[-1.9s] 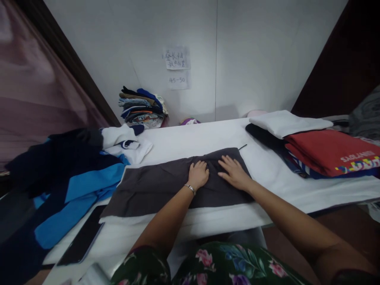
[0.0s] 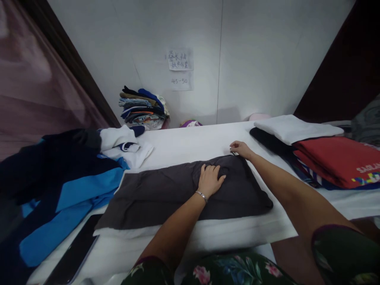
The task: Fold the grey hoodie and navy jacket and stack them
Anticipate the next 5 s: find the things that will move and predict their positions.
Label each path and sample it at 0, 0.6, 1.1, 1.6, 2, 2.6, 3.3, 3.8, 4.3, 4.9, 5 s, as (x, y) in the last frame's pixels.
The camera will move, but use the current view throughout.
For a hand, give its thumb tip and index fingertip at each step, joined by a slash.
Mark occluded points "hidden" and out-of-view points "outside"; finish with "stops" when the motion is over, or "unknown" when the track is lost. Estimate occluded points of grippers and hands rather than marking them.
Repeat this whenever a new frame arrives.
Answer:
dark grey hoodie: (184, 191) (184, 192) (185, 192) (183, 192) (183, 192) (183, 193) (192, 191) (217, 186) (221, 189) (222, 193) (221, 194)
left hand: (224, 176)/(221, 167) (223, 176)/(220, 168) (222, 175)/(218, 166) (222, 175)/(215, 164) (222, 175)/(216, 165) (216, 178)/(216, 172) (218, 179)/(216, 172) (233, 198)/(230, 181) (177, 214)/(178, 201) (134, 235)/(129, 219) (127, 233)/(127, 218)
right hand: (231, 151)/(228, 148) (222, 169)/(226, 169) (222, 156)/(222, 155) (223, 166)/(224, 158) (231, 173)/(230, 164) (259, 187)/(256, 181) (251, 180)/(249, 176) (271, 178)/(270, 175) (262, 197)/(257, 189) (249, 223)/(242, 214) (248, 222)/(242, 213)

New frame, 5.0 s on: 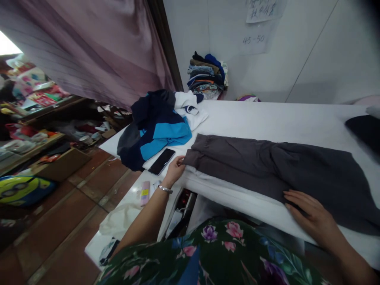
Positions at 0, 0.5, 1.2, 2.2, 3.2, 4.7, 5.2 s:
dark grey hoodie: (267, 170) (265, 167) (258, 166) (242, 161) (242, 161) (242, 161) (249, 160)
left hand: (183, 164)/(184, 155) (185, 163)/(182, 157) (191, 135)/(192, 139) (213, 133)/(211, 128) (218, 143)/(217, 136) (218, 141)/(218, 134) (224, 141)/(224, 133)
right hand: (289, 208)/(283, 198) (282, 203)/(275, 194) (251, 189)/(245, 181) (253, 177)/(246, 170) (274, 143)/(278, 138) (316, 166)/(326, 159) outside

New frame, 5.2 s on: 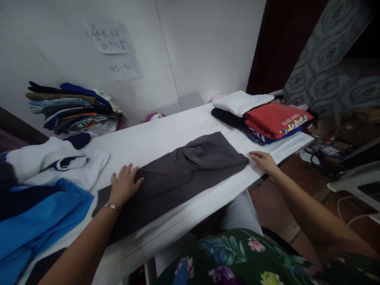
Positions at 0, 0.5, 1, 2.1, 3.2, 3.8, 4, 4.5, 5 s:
left hand: (144, 176)/(141, 167) (200, 170)/(203, 160) (199, 171)/(203, 162) (196, 172)/(199, 163) (149, 219)/(153, 214) (126, 236)/(135, 221) (131, 200)/(134, 193) (145, 167)/(146, 167) (144, 169)/(144, 171)
right hand: (250, 154)/(247, 153) (247, 161)/(242, 157) (250, 160)/(245, 159) (216, 160)/(216, 155) (217, 181)/(211, 180) (225, 182)/(217, 182) (215, 171)/(208, 172) (185, 148)/(182, 146) (184, 152)/(184, 152)

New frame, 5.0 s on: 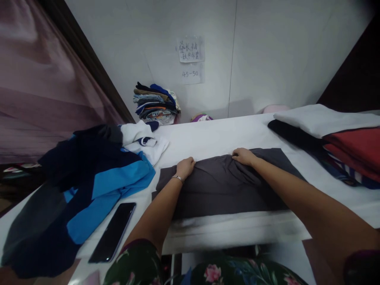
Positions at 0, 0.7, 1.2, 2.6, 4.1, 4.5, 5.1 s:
dark grey hoodie: (223, 184) (220, 184) (220, 184) (220, 185) (246, 173) (251, 173) (250, 176)
left hand: (195, 162)/(193, 164) (203, 160)/(201, 159) (203, 159)/(202, 158) (203, 159)/(201, 156) (178, 174)/(171, 173) (183, 171)/(177, 170) (172, 187)/(174, 195)
right hand: (232, 157)/(231, 157) (258, 152)/(254, 149) (260, 152)/(256, 149) (274, 146)/(276, 151) (245, 176)/(238, 168) (224, 187)/(220, 175) (229, 186)/(224, 179)

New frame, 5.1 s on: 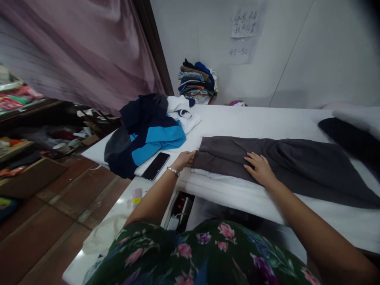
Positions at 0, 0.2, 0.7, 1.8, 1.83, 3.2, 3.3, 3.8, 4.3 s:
dark grey hoodie: (270, 162) (271, 164) (272, 164) (272, 163) (272, 164) (260, 158) (260, 158) (260, 159) (256, 157)
left hand: (196, 151)/(196, 157) (196, 161)/(193, 160) (193, 168)/(193, 160) (198, 153)/(198, 149) (198, 151)/(198, 149) (213, 154)/(218, 151) (213, 153)/(216, 153) (212, 154)/(216, 152) (248, 161)/(251, 159)
right hand: (245, 165)/(242, 159) (239, 174)/(235, 169) (235, 186)/(228, 183) (238, 188)/(231, 181) (238, 188)/(231, 181) (271, 166)/(263, 162) (271, 167)/(263, 164) (272, 170)/(264, 167) (293, 168)/(288, 163)

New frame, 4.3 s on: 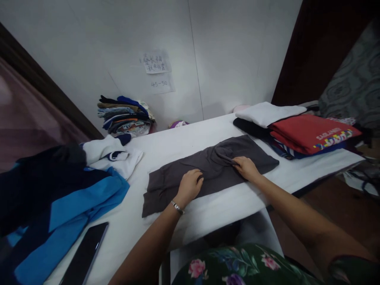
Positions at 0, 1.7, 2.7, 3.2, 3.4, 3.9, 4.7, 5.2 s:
left hand: (201, 179)/(204, 175) (230, 141)/(227, 141) (228, 135)/(238, 142) (234, 149)/(229, 153) (239, 155)/(229, 152) (238, 163)/(238, 158) (231, 150)/(236, 149) (225, 141)/(228, 140)
right hand: (234, 165)/(230, 162) (238, 168)/(232, 160) (234, 159)/(237, 148) (243, 147)/(238, 145) (242, 146)/(236, 144) (244, 142)/(241, 140) (232, 160)/(226, 157) (234, 162)/(233, 146)

